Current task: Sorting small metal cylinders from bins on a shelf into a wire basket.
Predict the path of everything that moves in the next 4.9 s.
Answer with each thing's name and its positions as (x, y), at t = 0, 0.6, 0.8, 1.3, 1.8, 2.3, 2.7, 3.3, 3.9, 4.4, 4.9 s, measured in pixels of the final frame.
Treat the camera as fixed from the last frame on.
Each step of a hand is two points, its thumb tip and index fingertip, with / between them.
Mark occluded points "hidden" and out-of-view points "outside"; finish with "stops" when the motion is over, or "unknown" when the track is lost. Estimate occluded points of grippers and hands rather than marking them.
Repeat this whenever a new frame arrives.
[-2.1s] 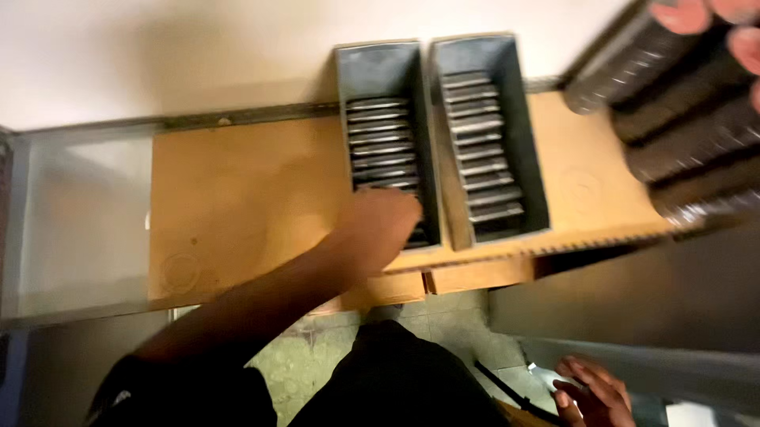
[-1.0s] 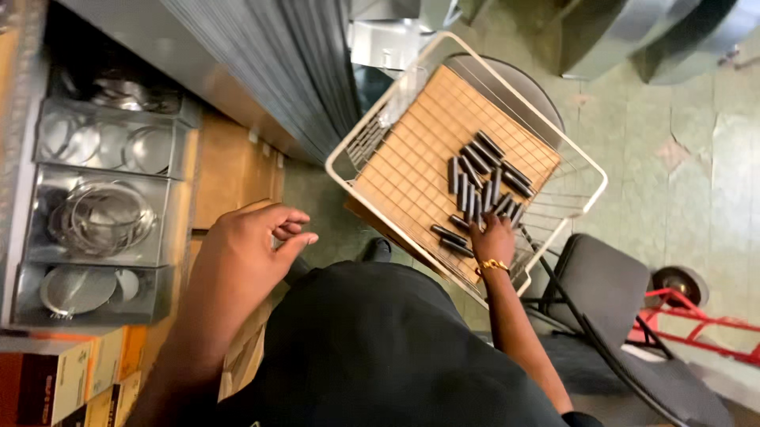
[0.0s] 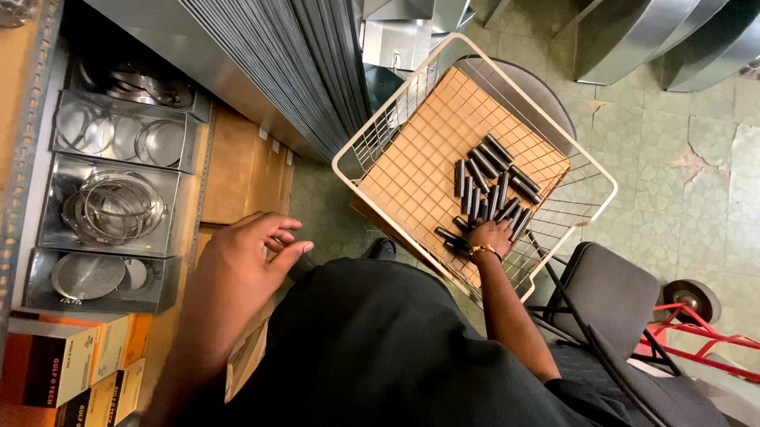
short dark metal pipe: hidden (246, 268) (156, 262) outside outside outside hidden hidden hidden hidden hidden
short dark metal pipe: hidden hidden hidden hidden hidden hidden hidden (400, 171) (378, 155) (238, 209) outside
left hand: (301, 247)/(300, 226) (229, 296)/(224, 265) (94, 310)/(66, 274) outside outside outside (13, 244)/outside (252, 234)/(241, 228) (274, 228)/(264, 212) (252, 222)/(246, 183) outside
right hand: (479, 219)/(489, 230) (278, 269)/(273, 235) (218, 239)/(222, 236) (93, 239)/(71, 218) (169, 189)/(164, 173) (226, 187)/(235, 173) (416, 180)/(430, 186) (392, 178)/(413, 183) (370, 163)/(375, 169) (242, 226)/(244, 207) (147, 251)/(125, 199)

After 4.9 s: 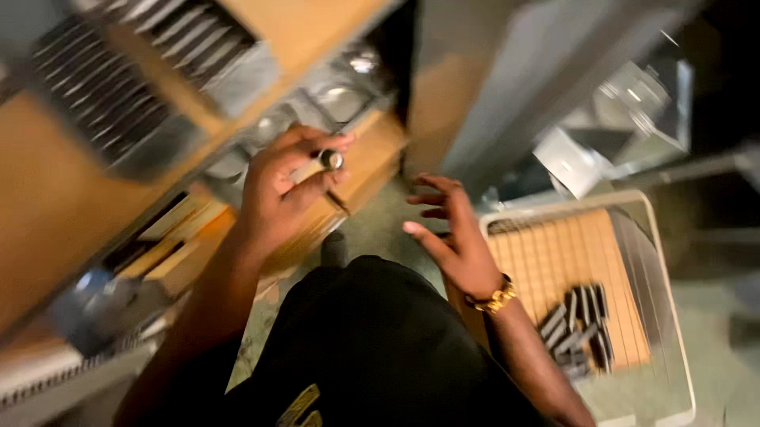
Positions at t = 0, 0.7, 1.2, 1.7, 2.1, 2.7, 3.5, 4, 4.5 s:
short dark metal pipe: (329, 159) outside outside hidden hidden hidden hidden hidden hidden
short dark metal pipe: hidden hidden hidden hidden hidden hidden (543, 314) (536, 304) (560, 294)
left hand: (341, 171)/(349, 142) (27, 115)/(16, 95) (25, 10)/(20, 6) (59, 13)/(84, 19) (56, 18)/(74, 21) (278, 72)/(265, 45) (514, 289)/(527, 272) (521, 304)/(526, 286) (556, 313)/(552, 267)
right hand: (407, 225)/(422, 180) (313, 166)/(310, 123) (368, 163)/(376, 131) (360, 165)/(369, 130) (371, 171)/(382, 139) (471, 230)/(487, 202) (527, 320)/(535, 338) (528, 305)/(532, 318) (539, 300)/(540, 305)

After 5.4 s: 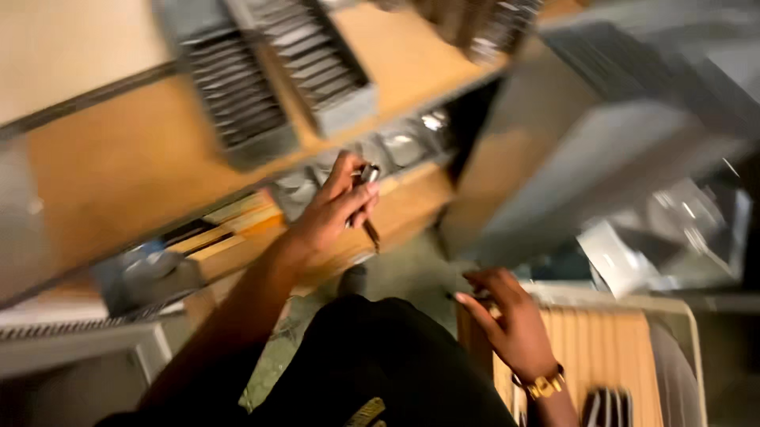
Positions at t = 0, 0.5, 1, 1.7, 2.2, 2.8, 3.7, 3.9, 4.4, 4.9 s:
short dark metal pipe: (362, 187) (228, 26) hidden hidden hidden hidden hidden hidden hidden hidden
short dark metal pipe: hidden hidden hidden hidden hidden hidden (526, 423) (531, 422) (538, 315) (285, 111)
left hand: (374, 185)/(369, 182) (233, 47)/(226, 27) (233, 40)/(234, 44) (223, 43)/(234, 43) (337, 91)/(339, 76) (537, 321)/(549, 306) (557, 350)/(572, 336) (537, 333)/(550, 316) (518, 335)/(537, 297) (296, 123)/(294, 114)
right hand: (460, 298)/(463, 282) (416, 227)/(417, 217) (401, 202)/(404, 192) (405, 205)/(402, 199) (464, 267)/(465, 258) (537, 407)/(533, 414) outside/(531, 426) outside (515, 322)/(536, 311) (406, 214)/(424, 178)

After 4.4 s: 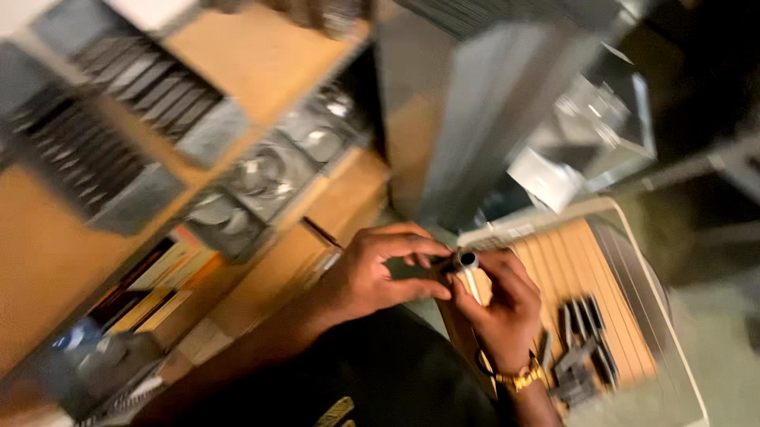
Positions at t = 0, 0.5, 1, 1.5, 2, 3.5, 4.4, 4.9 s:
short dark metal pipe: (464, 266) (111, 165) (13, 71) hidden hidden hidden hidden hidden
short dark metal pipe: hidden hidden hidden hidden hidden (542, 312) (129, 155) (42, 88)
left hand: (446, 295)/(451, 252) (131, 173)/(121, 165) (25, 83)/(24, 87) (53, 119)/(60, 120) (88, 88)/(72, 97) (472, 298)/(474, 282) (102, 183)/(124, 149) (53, 98)/(56, 103)
right hand: (453, 278)/(467, 261) (309, 217)/(311, 176) (332, 172)/(334, 168) (367, 175)/(371, 179) (403, 211)/(409, 208) (539, 313)/(537, 324) (354, 245)/(365, 205) (336, 197)/(343, 179)

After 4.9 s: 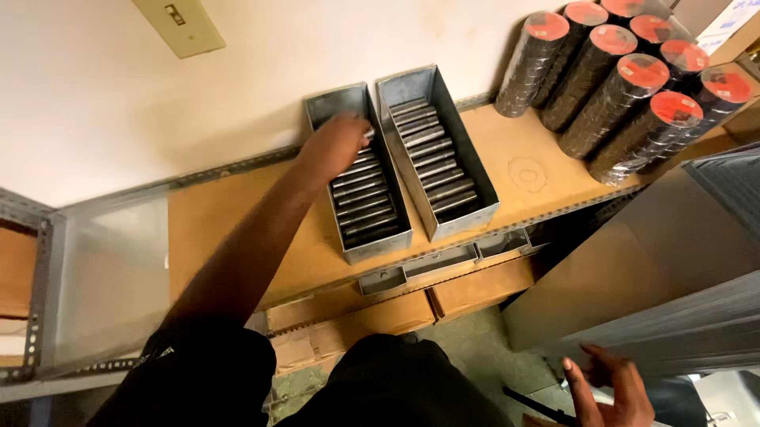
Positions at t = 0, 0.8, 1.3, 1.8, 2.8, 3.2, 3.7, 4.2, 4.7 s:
short dark metal pipe: hidden hidden hidden hidden outside (519, 344) (360, 142) hidden hidden
left hand: (365, 143)/(364, 147) (392, 171)/(384, 152) outside outside outside (519, 365)/(526, 337) (357, 155)/(346, 151) (341, 144)/(347, 150) (474, 258)/(464, 250)
right hand: (567, 361)/(584, 348) outside outside outside outside (510, 403)/(537, 373) (520, 347)/(529, 316) (534, 360)/(545, 339) (571, 421)/(580, 407)

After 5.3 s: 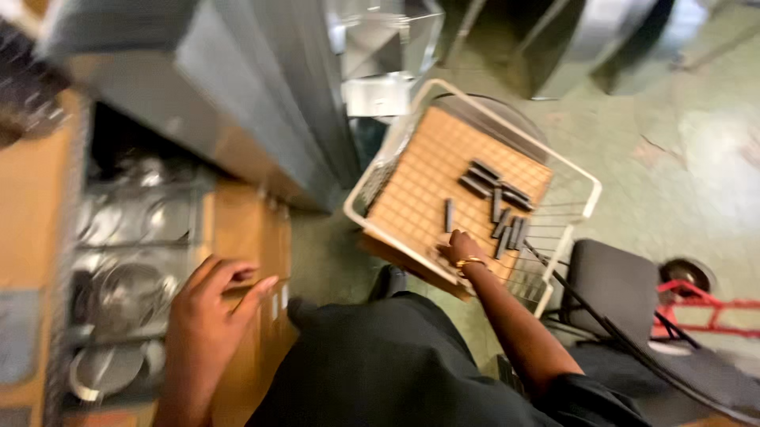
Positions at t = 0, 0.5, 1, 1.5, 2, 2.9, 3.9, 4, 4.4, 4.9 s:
short dark metal pipe: (448, 215) (439, 211) (404, 213) (313, 255) (41, 348) outside hidden hidden hidden hidden
left hand: (273, 284)/(258, 273) (312, 263)/(303, 252) (358, 252)/(353, 221) (312, 261)/(321, 239) (73, 354)/(58, 316) outside (15, 357)/outside (116, 317)/(93, 290) (276, 272)/(267, 245) (304, 261)/(299, 236)
right hand: (437, 245)/(452, 245) (437, 218)/(442, 224) (406, 224)/(402, 243) (328, 285)/(344, 277) (227, 278)/(220, 256) (120, 315)/(116, 298) (309, 241)/(311, 239) (354, 233)/(357, 234) (440, 264)/(457, 252) (443, 262)/(444, 243)

